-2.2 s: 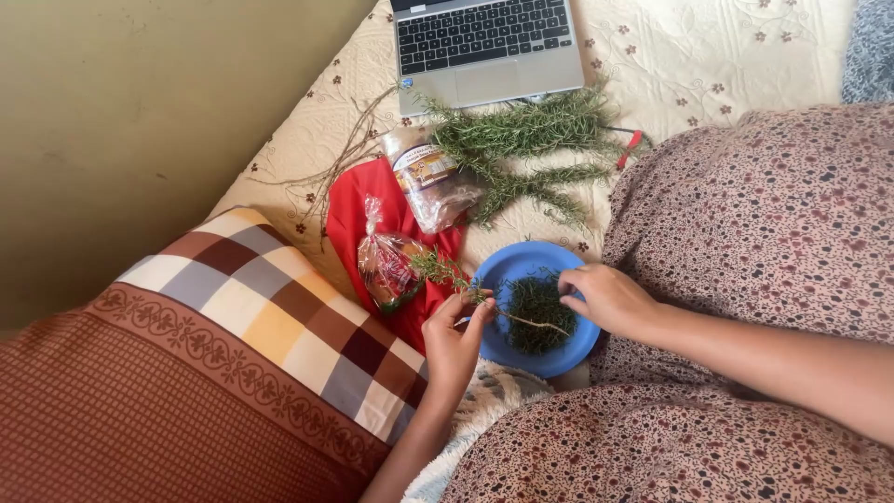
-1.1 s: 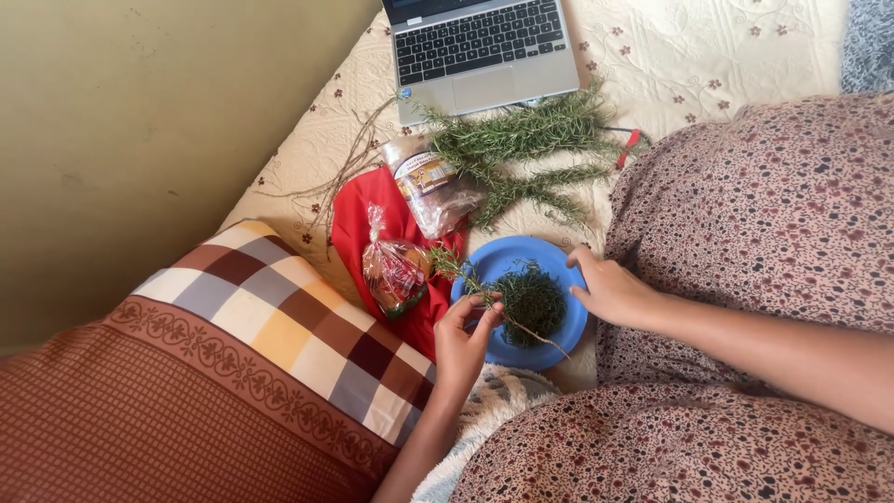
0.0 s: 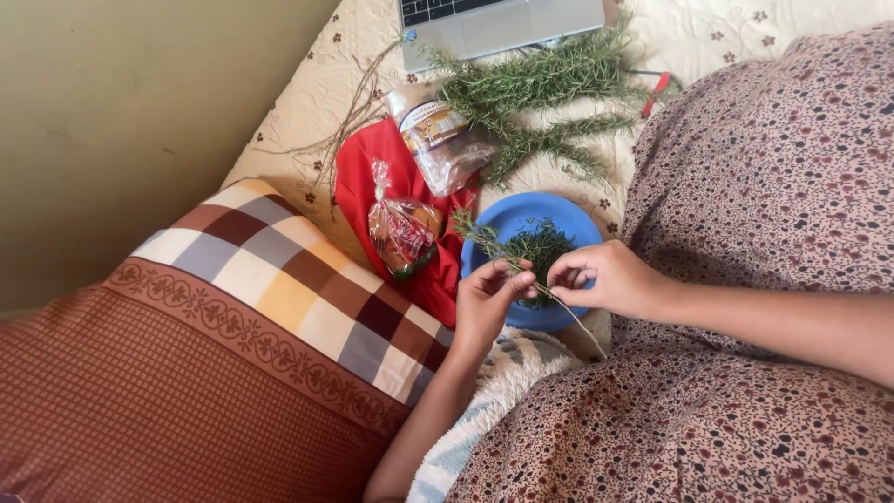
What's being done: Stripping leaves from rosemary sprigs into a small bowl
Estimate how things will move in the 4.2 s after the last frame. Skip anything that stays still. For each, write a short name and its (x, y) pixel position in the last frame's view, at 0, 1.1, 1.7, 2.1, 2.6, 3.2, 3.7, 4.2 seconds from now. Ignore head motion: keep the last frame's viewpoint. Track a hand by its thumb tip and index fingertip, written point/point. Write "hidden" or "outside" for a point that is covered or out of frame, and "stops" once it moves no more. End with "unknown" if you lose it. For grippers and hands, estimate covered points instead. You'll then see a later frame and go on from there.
rosemary sprig with a partly bare stem: (529, 281) (491, 258) (514, 263) (495, 257) (521, 271) (521, 270) (526, 271) (503, 266)
left hand: (531, 276)/(524, 272) (501, 260)/(502, 252) (524, 267)/(518, 261) (503, 257)/(498, 249) (529, 274)/(513, 262) (526, 272)/(522, 275) (519, 278)/(517, 276) (508, 263)/(504, 268)
right hand: (554, 291)/(549, 283) (556, 283)/(544, 277) (538, 280)/(533, 274) (542, 280)/(538, 277) (541, 281)/(525, 258) (542, 276)/(540, 277) (545, 284)/(544, 279) (553, 273)/(548, 269)

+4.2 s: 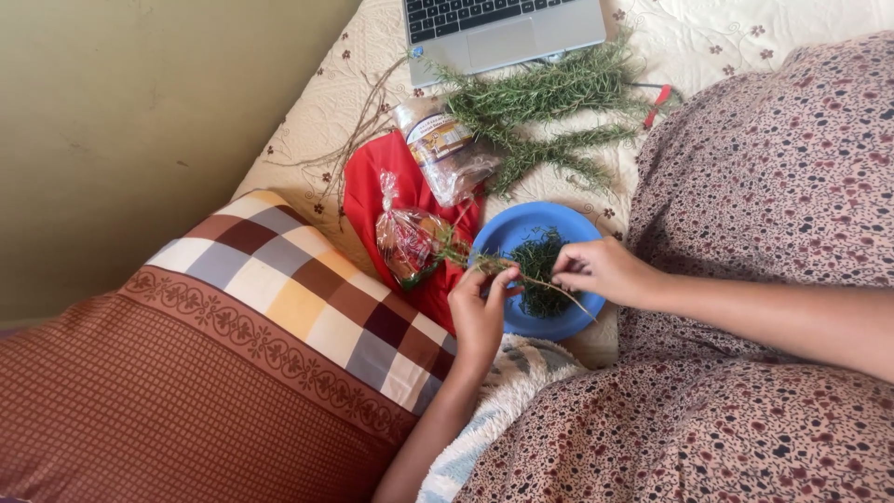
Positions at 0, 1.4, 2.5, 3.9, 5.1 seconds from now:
rosemary sprig with a partly bare stem: (511, 272) (521, 272) (511, 266) (536, 279) (530, 279)
left hand: (516, 269)/(512, 275) (520, 270)/(520, 265) (505, 268)/(512, 251) (532, 275)/(538, 265) (526, 274)/(526, 270)
right hand: (561, 281)/(556, 276) (552, 282)/(543, 276) (554, 289)/(547, 272) (553, 287)/(548, 277) (553, 291)/(545, 292)

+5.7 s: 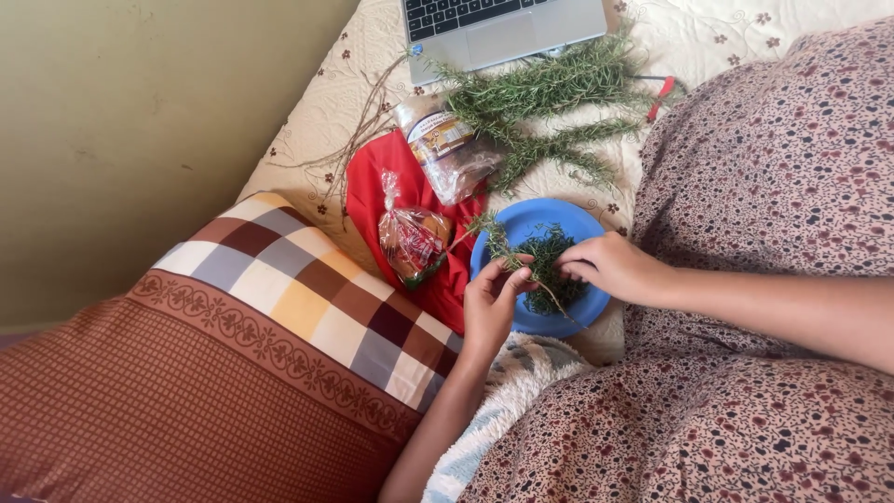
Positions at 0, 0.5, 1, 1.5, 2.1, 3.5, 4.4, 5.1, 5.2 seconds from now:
rosemary sprig with a partly bare stem: (524, 270) (531, 273) (532, 278) (527, 274) (536, 278) (526, 279) (530, 277) (498, 262) (508, 262)
left hand: (527, 268)/(527, 262) (532, 272)/(527, 275) (534, 274)/(529, 282) (528, 271)/(525, 273) (550, 281)/(532, 291) (535, 284)/(528, 299) (544, 277)/(524, 298) (489, 260)/(488, 250) (497, 260)/(499, 248)
right hand: (569, 265)/(560, 273) (555, 269)/(548, 264) (553, 281)/(553, 281) (560, 271)/(553, 266) (563, 285)/(557, 277) (429, 176)/(422, 166) (415, 162)/(427, 162) (587, 255)/(578, 253) (592, 251)/(583, 251)

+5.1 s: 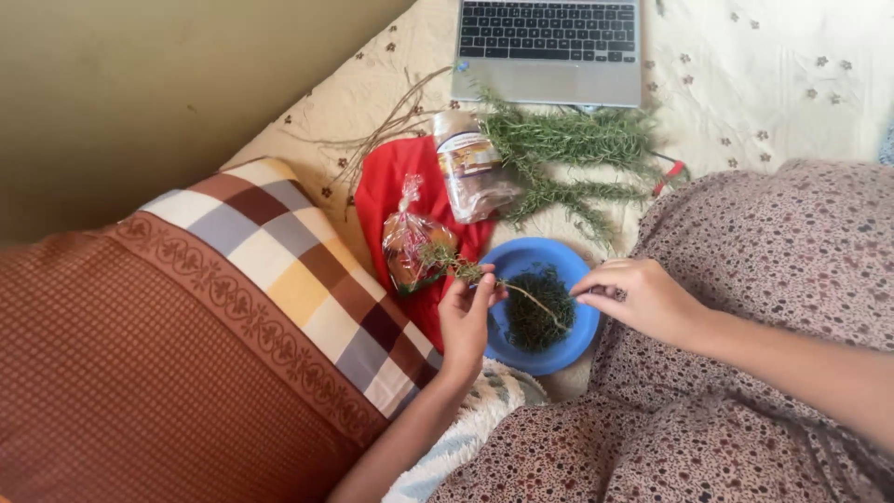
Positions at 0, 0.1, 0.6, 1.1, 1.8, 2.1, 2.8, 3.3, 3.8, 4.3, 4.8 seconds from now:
rosemary sprig with a partly bare stem: (496, 282) (505, 286) (539, 301) (550, 316) (539, 299) (542, 302) (540, 302) (541, 309) (527, 296) (535, 302) (534, 304)
left hand: (489, 278)/(488, 268) (496, 280)/(499, 270) (541, 295)/(533, 299) (556, 313)/(542, 321) (540, 296)/(530, 306) (543, 301)/(525, 312) (539, 290)/(535, 289) (540, 294)/(524, 300) (521, 285)/(517, 287) (535, 294)/(522, 294) (532, 293)/(519, 294)
right hand: (583, 300)/(576, 296) (588, 298)/(579, 295) (566, 313)/(560, 299) (562, 325)/(557, 321) (568, 311)/(561, 305) (556, 318)/(556, 300) (552, 318)/(552, 311) (556, 315)/(550, 308) (552, 312)/(545, 306) (556, 309)/(546, 297) (556, 315)/(550, 312)

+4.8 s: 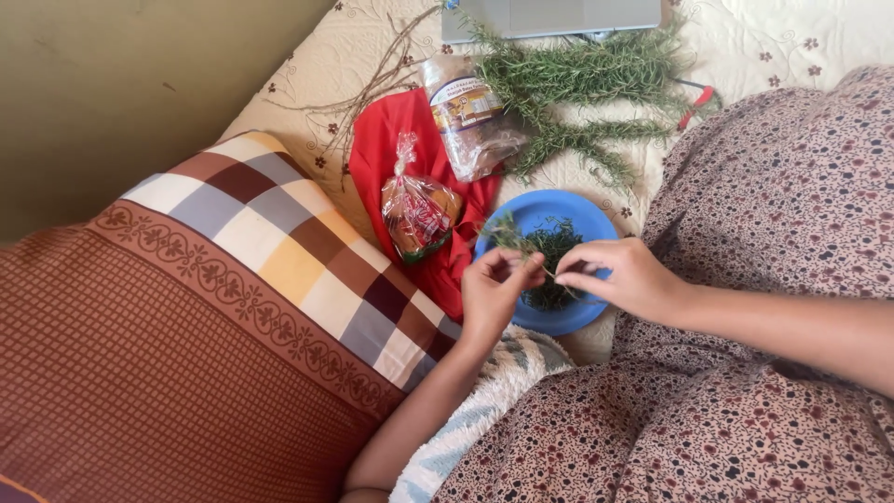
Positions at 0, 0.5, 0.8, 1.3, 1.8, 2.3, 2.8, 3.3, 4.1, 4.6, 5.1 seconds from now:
rosemary sprig with a partly bare stem: (542, 268) (554, 273) (549, 276) (536, 263) (550, 276) (534, 263) (545, 270) (547, 263) (565, 290) stops
left hand: (539, 256)/(526, 260) (558, 265)/(542, 275) (545, 260)/(536, 273) (535, 253)/(526, 265) (550, 264)/(542, 271) (528, 251)/(530, 257) (542, 261)/(538, 265) (533, 252)/(546, 248) (569, 278)/(566, 276) (562, 275)/(561, 271) (561, 271)/(557, 266)
right hand: (565, 278)/(559, 275) (566, 279)/(563, 273) (564, 280)/(557, 277) (578, 248)/(566, 247) (564, 276)/(556, 267) (569, 280)/(561, 269) (565, 275)/(555, 264) (567, 273)/(560, 263) (571, 263)/(572, 259) (579, 257)/(570, 251) (560, 258)/(555, 254)

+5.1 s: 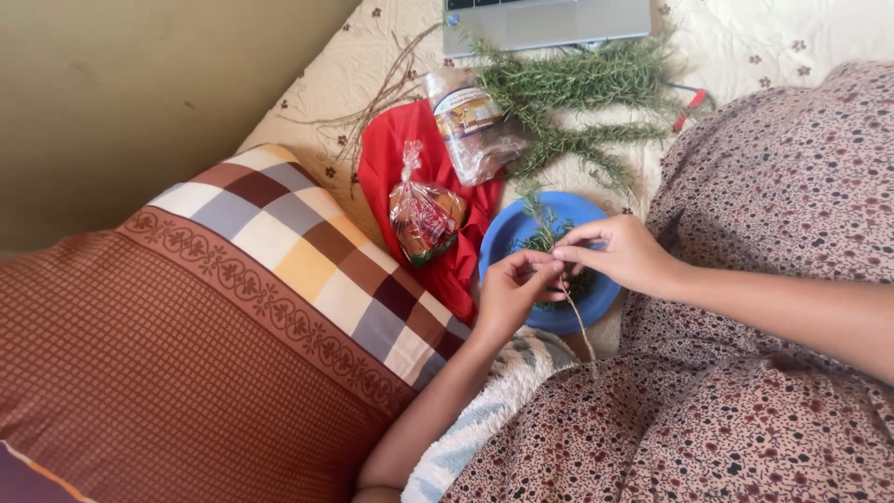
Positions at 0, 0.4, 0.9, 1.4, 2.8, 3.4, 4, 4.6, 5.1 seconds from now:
rosemary sprig with a partly bare stem: (564, 282) (565, 283) (565, 283) (561, 280) (553, 274) (525, 250) (547, 257) (556, 263) (551, 263)
left hand: (561, 266)/(557, 262) (566, 276)/(559, 272) (563, 278)/(557, 276) (560, 275)/(554, 273) (555, 263)/(554, 268) (514, 238)/(526, 234) (544, 252)/(553, 253) (555, 265)/(553, 258) (555, 265)/(553, 260)
right hand: (560, 253)/(555, 250) (572, 266)/(574, 266) (568, 264)/(577, 269) (564, 266)/(571, 266) (563, 246)/(568, 251) (571, 255)/(566, 257) (566, 244)/(561, 233) (565, 254)/(568, 249) (560, 256)/(569, 253)

